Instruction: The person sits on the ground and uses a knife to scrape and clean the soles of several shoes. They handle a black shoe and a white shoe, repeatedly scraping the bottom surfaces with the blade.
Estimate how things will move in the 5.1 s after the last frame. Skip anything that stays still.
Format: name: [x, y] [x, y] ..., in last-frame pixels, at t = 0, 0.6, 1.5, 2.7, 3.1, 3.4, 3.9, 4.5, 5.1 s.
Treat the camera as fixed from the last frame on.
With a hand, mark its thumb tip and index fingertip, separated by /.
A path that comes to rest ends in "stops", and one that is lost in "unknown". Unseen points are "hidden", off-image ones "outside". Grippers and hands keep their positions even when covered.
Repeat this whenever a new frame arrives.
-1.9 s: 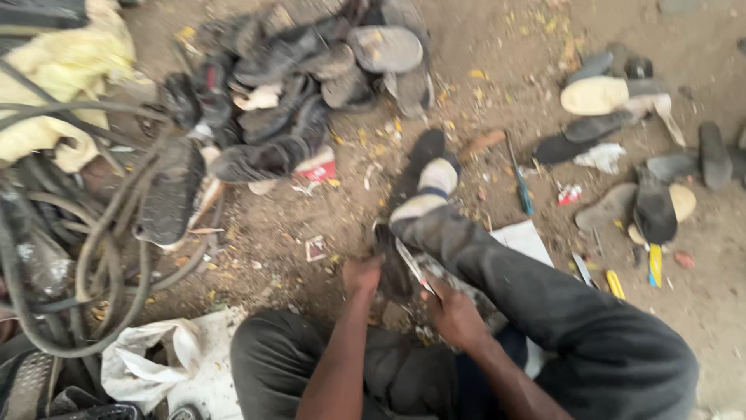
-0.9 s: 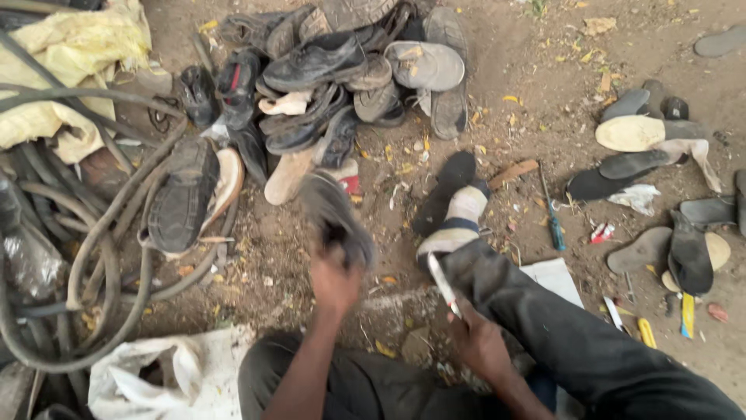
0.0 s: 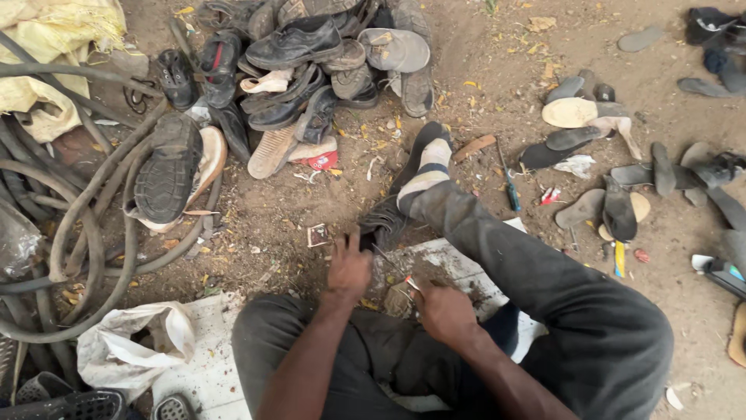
knife with red and black handle: [402, 276] [413, 295] [374, 281] [411, 332] [422, 325] [422, 316] [424, 301] [424, 306] [409, 266]
black lace-up shoe: [380, 228] [380, 236] [375, 241] [412, 258] [421, 255] [421, 254] [429, 257] [427, 256] [387, 263]
left hand: [368, 263]/[366, 259] [368, 275]/[366, 274] [362, 278]/[359, 274] [410, 285]/[416, 279] [426, 299]/[429, 297] [440, 289]/[428, 282] [439, 266]/[427, 269] [414, 277]/[419, 274] [403, 255]/[396, 253]
right hand: [416, 294]/[417, 274] [413, 320]/[411, 283] [387, 310]/[386, 298] [408, 340]/[411, 328] [420, 329]/[418, 329] [417, 326]/[420, 323] [415, 316]/[416, 320] [420, 317]/[424, 317] [403, 278]/[405, 273]

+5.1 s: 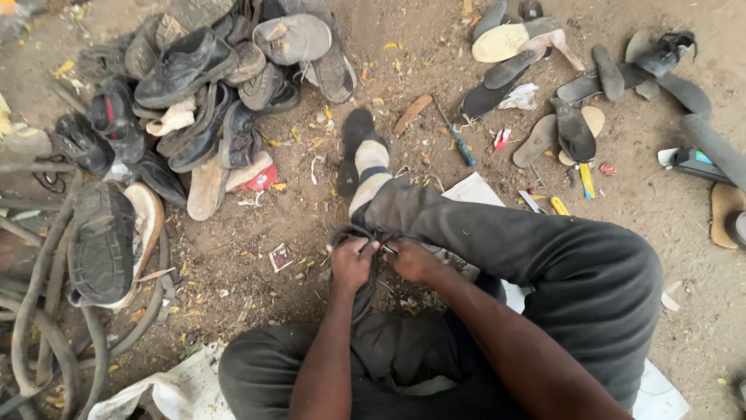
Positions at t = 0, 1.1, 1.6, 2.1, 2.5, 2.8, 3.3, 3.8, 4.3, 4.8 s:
knife with red and black handle: [387, 249] [377, 295] [385, 309] [404, 308] [408, 332] [413, 332] [423, 313] [423, 313] [415, 327] [399, 262]
black lace-up shoe: [359, 257] [354, 255] [362, 253] [351, 243] [353, 249] [360, 263] [378, 263] [380, 268] [375, 268] [348, 264]
left hand: [376, 242]/[369, 241] [353, 248]/[350, 248] [378, 278]/[349, 258] [373, 257]/[345, 252] [372, 257]/[342, 256] [364, 259]/[355, 254] [364, 261]/[362, 256] [382, 282]/[367, 264] [352, 269]/[358, 263] [356, 270]/[333, 243]
right hand: [384, 263]/[386, 257] [390, 325]/[393, 320] [383, 322]/[388, 320] [407, 324]/[406, 316] [408, 345]/[414, 338] [413, 348]/[420, 336] [428, 346]/[434, 327] [431, 338]/[434, 316] [412, 338]/[414, 330] [412, 286]/[409, 267]

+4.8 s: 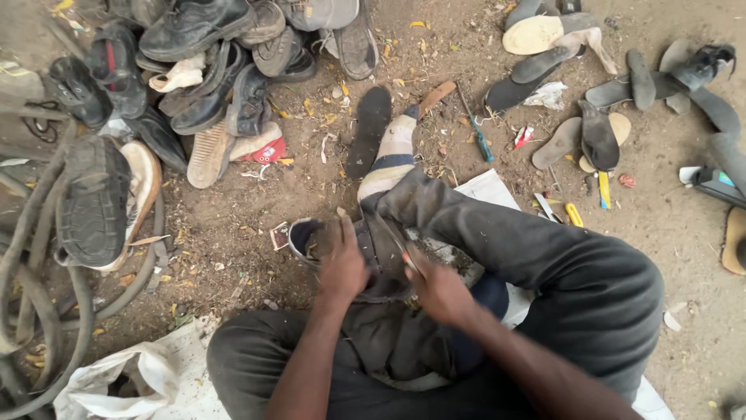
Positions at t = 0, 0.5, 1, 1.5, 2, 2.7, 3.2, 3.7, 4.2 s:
knife with red and black handle: [403, 252] [392, 258] [394, 282] [419, 296] [418, 306] [385, 300] [426, 288] [384, 284] [405, 295]
black lace-up shoe: [350, 249] [342, 263] [351, 283] [352, 308] [352, 338] [363, 380] [310, 252] [320, 242] [553, 72]
left hand: [357, 255]/[336, 225] [364, 238]/[353, 238] [356, 254]/[344, 252] [351, 302]/[338, 299] [369, 337]/[358, 332] [384, 368]/[380, 371] [319, 256]/[296, 249] [340, 248]/[325, 222] [504, 143]/[538, 92]
right hand: [414, 277]/[413, 258] [395, 264]/[393, 248] [405, 290]/[409, 287] [438, 311]/[427, 288] [440, 320]/[424, 300] [414, 318]/[393, 297] [434, 301]/[434, 295] [403, 301]/[402, 291] [396, 301]/[393, 294]

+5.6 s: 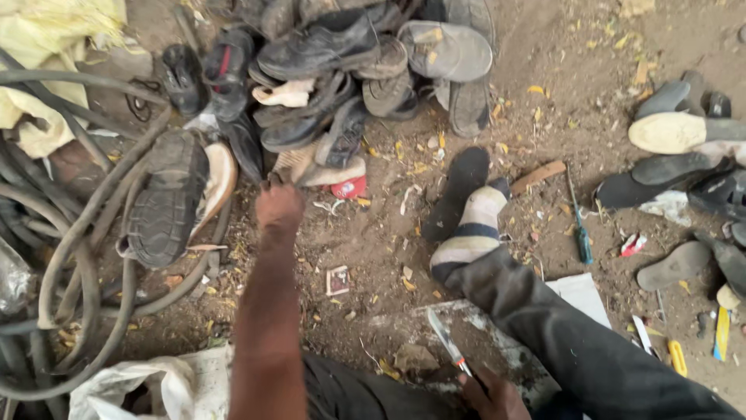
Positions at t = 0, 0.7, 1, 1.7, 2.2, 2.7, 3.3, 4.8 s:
knife with red and black handle: [450, 345] [462, 322] [468, 341] [443, 344] [440, 309] [422, 306] [420, 305] [421, 356]
small grey shoe with tan sole: [291, 167] [383, 277] [403, 261] [400, 255] [397, 269] [402, 275] [403, 280] [401, 288]
left hand: [300, 187]/[278, 164] [380, 301]/[369, 282] [402, 282]/[407, 269] [405, 280]/[408, 272] [390, 281]/[391, 280] [395, 298]/[399, 292] [400, 290]/[401, 285] [391, 275]/[393, 271]
right hand: [466, 379]/[466, 361] [475, 362]/[473, 349] [484, 395]/[481, 368] [455, 387]/[457, 360] [448, 338]/[451, 319] [428, 331]/[431, 310] [421, 312]/[423, 311] [429, 399]/[424, 396]

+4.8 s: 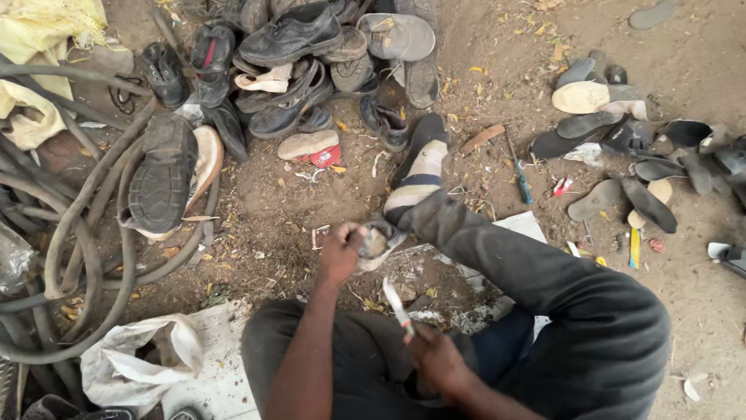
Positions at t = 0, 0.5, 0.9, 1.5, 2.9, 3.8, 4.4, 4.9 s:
knife with red and black handle: [399, 309] [433, 284] [444, 291] [436, 312] [431, 295] [403, 305] [415, 286] [405, 294]
small grey shoe with tan sole: [375, 243] [406, 256] [423, 263] [425, 262] [374, 260] [386, 244] [387, 236] [380, 245]
left hand: [366, 239]/[368, 237] [398, 274]/[406, 271] [432, 274]/[422, 270] [437, 265]/[432, 261] [402, 262]/[396, 253] [375, 233]/[377, 233] [404, 259]/[394, 243] [393, 255]/[386, 250]
right hand: [409, 344]/[404, 343] [437, 310]/[436, 319] [440, 302]/[443, 303] [433, 319]/[432, 310] [431, 305]/[436, 312] [400, 308]/[410, 295] [413, 296]/[418, 288] [401, 303]/[404, 293]

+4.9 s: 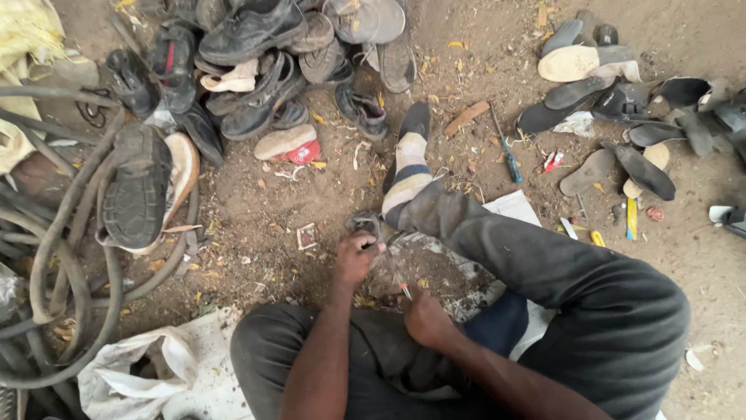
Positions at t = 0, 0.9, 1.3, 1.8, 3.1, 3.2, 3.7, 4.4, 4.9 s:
knife with red and black handle: [401, 282] [396, 288] [394, 308] [416, 279] [378, 284] [376, 287] [386, 303] [424, 304] [430, 304]
small grey shoe with tan sole: [371, 236] [385, 254] [387, 260] [388, 250] [370, 264] [368, 268] [360, 275] [369, 280] [372, 289]
left hand: [384, 246]/[377, 241] [378, 242]/[379, 241] [376, 242]/[379, 240] [375, 249]/[358, 234] [356, 250]/[349, 255] [347, 251]/[336, 261] [329, 264]/[325, 274] [345, 282]/[342, 288] [359, 300]/[357, 314]
right hand: [398, 292]/[401, 282] [397, 317]/[401, 311] [398, 332]/[402, 322] [422, 297]/[426, 292] [387, 303]/[384, 291] [391, 306]/[388, 298] [405, 324]/[398, 302] [435, 324]/[421, 300] [453, 330]/[435, 300]

